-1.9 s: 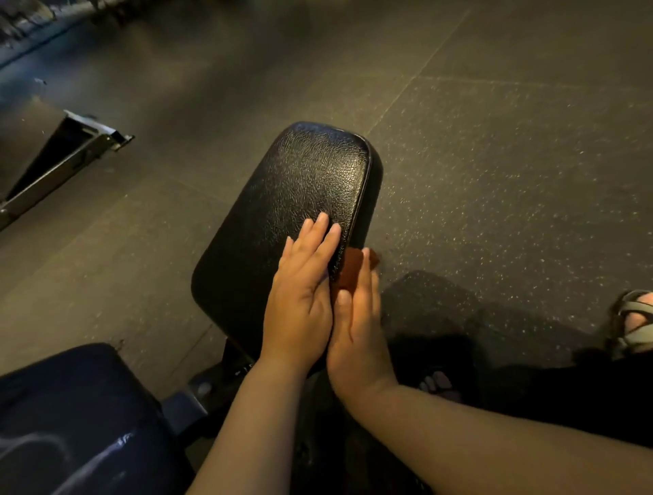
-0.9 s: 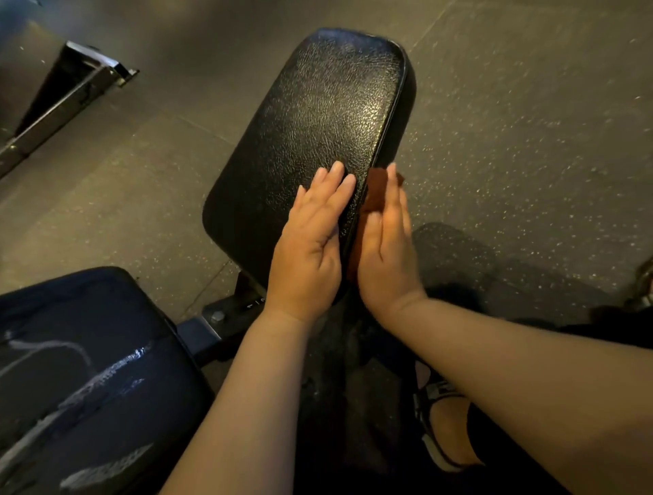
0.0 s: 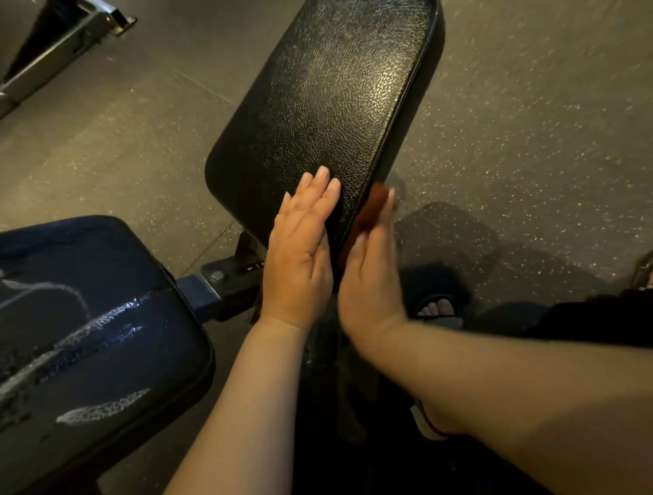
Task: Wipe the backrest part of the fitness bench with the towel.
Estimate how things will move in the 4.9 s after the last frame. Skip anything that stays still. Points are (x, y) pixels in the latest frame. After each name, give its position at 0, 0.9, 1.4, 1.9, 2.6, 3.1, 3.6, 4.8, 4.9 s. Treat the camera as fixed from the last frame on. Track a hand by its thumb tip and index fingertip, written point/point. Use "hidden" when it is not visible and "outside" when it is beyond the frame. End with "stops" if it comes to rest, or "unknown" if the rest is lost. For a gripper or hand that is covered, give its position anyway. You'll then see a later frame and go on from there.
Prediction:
reddish-brown towel: (368, 212) (397, 126) (392, 133) (389, 134) (400, 111) (414, 78) (420, 68) (413, 99) (399, 129)
left hand: (319, 222)/(332, 183) (313, 233)/(323, 192) (319, 228)/(328, 180) (356, 192)/(360, 142) (373, 90)/(394, 36) (371, 89)/(392, 36) (385, 46)/outside (363, 132)/(377, 78) (360, 138)/(372, 88)
right hand: (360, 231)/(388, 187) (384, 143)/(423, 106) (372, 153)/(417, 105) (377, 144)/(419, 99) (386, 121)/(426, 86) (395, 95)/(437, 48) (396, 81)/(448, 27) (401, 110)/(438, 65) (384, 143)/(418, 100)

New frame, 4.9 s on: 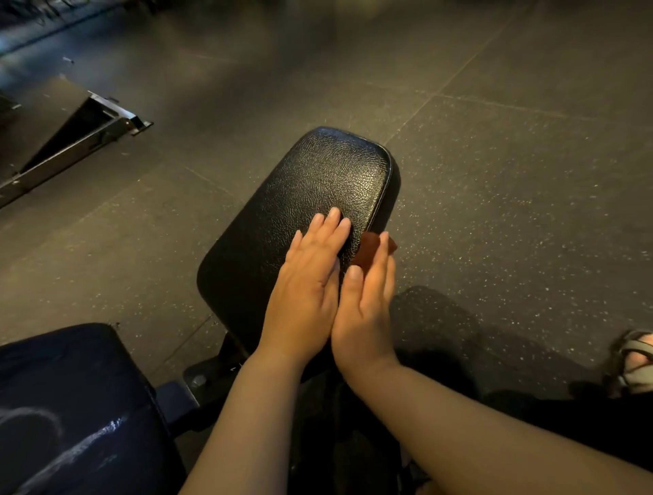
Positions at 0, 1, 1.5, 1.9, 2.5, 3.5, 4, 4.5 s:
reddish-brown towel: (367, 253) (365, 257) (356, 295) (337, 333) (340, 279) (251, 294) (264, 265) (287, 218)
left hand: (334, 259)/(343, 219) (293, 336)/(302, 297) (276, 361)/(279, 322) (278, 362)/(276, 324) (282, 372)/(273, 328) (259, 288)/(244, 295) (268, 265)/(256, 268) (297, 216)/(260, 200)
right hand: (354, 265)/(382, 229) (348, 273)/(381, 238) (343, 297)/(376, 273) (320, 345)/(359, 308) (290, 332)/(263, 306) (321, 233)/(299, 199) (349, 194)/(326, 157) (360, 179)/(343, 144)

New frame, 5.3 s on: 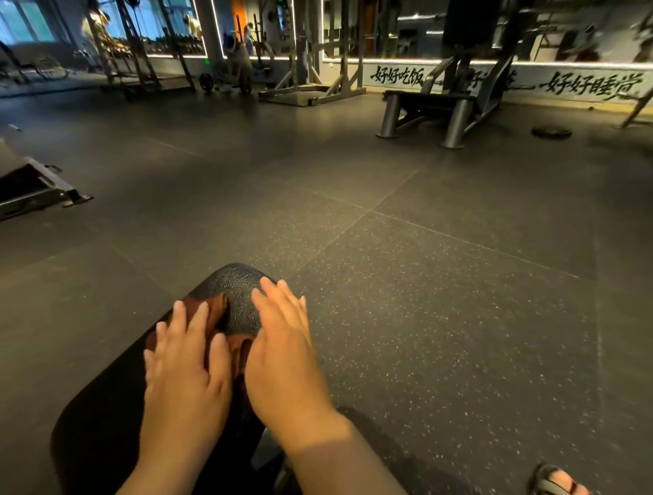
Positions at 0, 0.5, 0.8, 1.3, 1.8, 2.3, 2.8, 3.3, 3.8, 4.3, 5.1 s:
reddish-brown towel: (209, 332) (198, 307) (242, 295) (245, 290) (258, 293) (208, 401) (234, 332) (272, 274) (241, 348) (198, 440) (267, 302)
left hand: (218, 334)/(204, 302) (199, 308)/(163, 288) (248, 300)/(248, 263) (257, 302)/(258, 269) (268, 299)/(258, 263) (215, 411)/(198, 364) (238, 333)/(228, 299) (262, 269)/(267, 271) (275, 398)/(262, 343) (239, 476)/(215, 417) (300, 329)/(291, 284)
right hand: (267, 327)/(257, 283) (281, 320)/(267, 281) (285, 315)/(266, 280) (286, 311)/(276, 279) (295, 304)/(292, 272) (287, 318)/(284, 281) (288, 322)/(285, 284) (309, 328)/(306, 295) (302, 338)/(300, 303) (301, 358)/(303, 316) (308, 337)/(308, 304)

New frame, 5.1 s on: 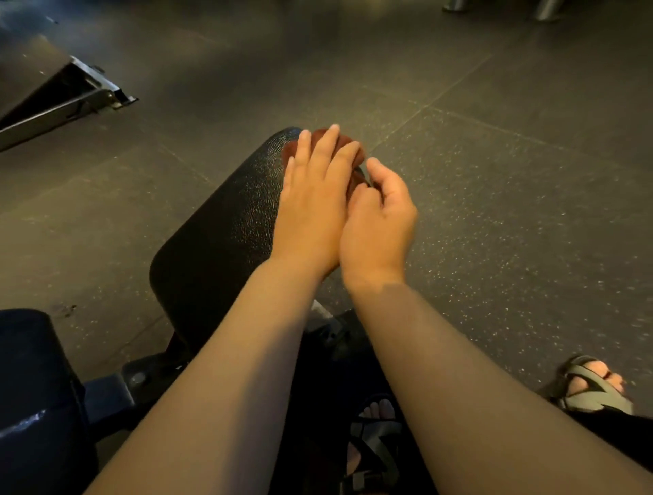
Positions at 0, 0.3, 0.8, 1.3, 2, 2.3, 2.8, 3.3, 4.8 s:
reddish-brown towel: (326, 159) (233, 237) (240, 199) (293, 151) (214, 307) (231, 259) (324, 190) (321, 151) (205, 288)
left hand: (360, 187)/(352, 142) (243, 242)/(225, 215) (250, 199)/(233, 184) (296, 142)/(288, 130) (213, 310)/(195, 286) (198, 288)/(181, 255) (249, 287)/(239, 243) (241, 295)/(235, 250) (205, 339)/(197, 298)
right hand: (370, 193)/(369, 163) (291, 211)/(283, 169) (318, 214)/(308, 168) (365, 199)/(360, 153) (298, 234)/(267, 205) (216, 309)/(202, 274) (324, 215)/(334, 166) (332, 145)/(333, 123) (221, 301)/(194, 274)

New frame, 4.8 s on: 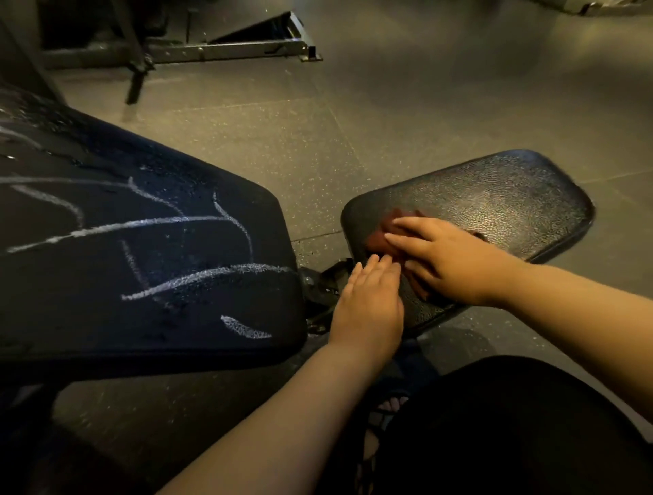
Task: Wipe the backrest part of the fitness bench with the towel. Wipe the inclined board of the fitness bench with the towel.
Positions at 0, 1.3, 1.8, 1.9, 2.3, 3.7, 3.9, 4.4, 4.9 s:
reddish-brown towel: (400, 245) (188, 277) (241, 283) (273, 274) (267, 275) (174, 284) (211, 253) (189, 254) (203, 238)
left hand: (391, 283)/(394, 249) (159, 304)/(165, 295) (148, 305)/(160, 288) (143, 299)/(152, 286) (135, 303)/(138, 292) (138, 275)/(144, 251) (139, 270)/(146, 246) (158, 245)/(154, 205) (161, 247)/(154, 210)
right hand: (410, 261)/(394, 230) (205, 323)/(184, 258) (255, 303)/(252, 255) (277, 296)/(282, 248) (270, 300)/(272, 247) (196, 332)/(175, 268) (221, 280)/(219, 232) (213, 289)/(186, 236) (231, 252)/(200, 215)

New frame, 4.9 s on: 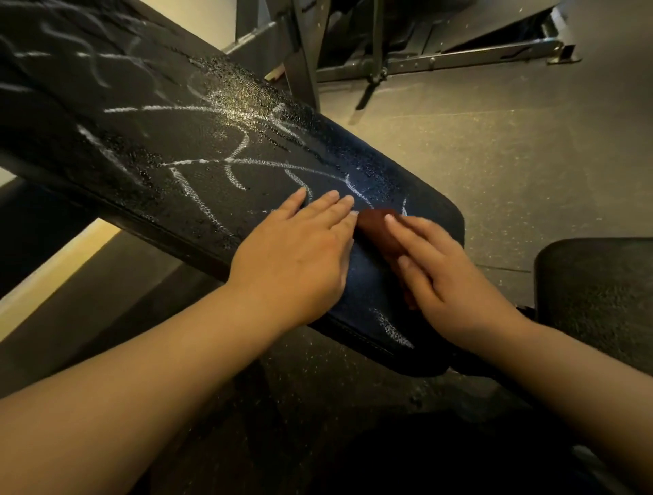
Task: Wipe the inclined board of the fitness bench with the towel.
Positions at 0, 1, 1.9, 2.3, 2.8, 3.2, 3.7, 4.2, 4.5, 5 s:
reddish-brown towel: (383, 237) (408, 194) (416, 222) (398, 214) (423, 214) (418, 185) (414, 185) (397, 186) (425, 187) (396, 192)
left hand: (352, 236)/(355, 204) (382, 214)/(390, 173) (366, 226)/(381, 186) (354, 232)/(370, 191) (362, 232)/(376, 191) (378, 241)/(384, 191) (359, 224)/(380, 191) (371, 227)/(366, 176) stops
right hand: (402, 256)/(387, 217) (410, 218)/(412, 189) (426, 248)/(426, 206) (410, 244)/(414, 206) (426, 235)/(430, 203) (424, 196)/(424, 170) (415, 196)/(422, 172) (400, 205)/(406, 173) (424, 200)/(434, 171) (399, 222)/(400, 183)

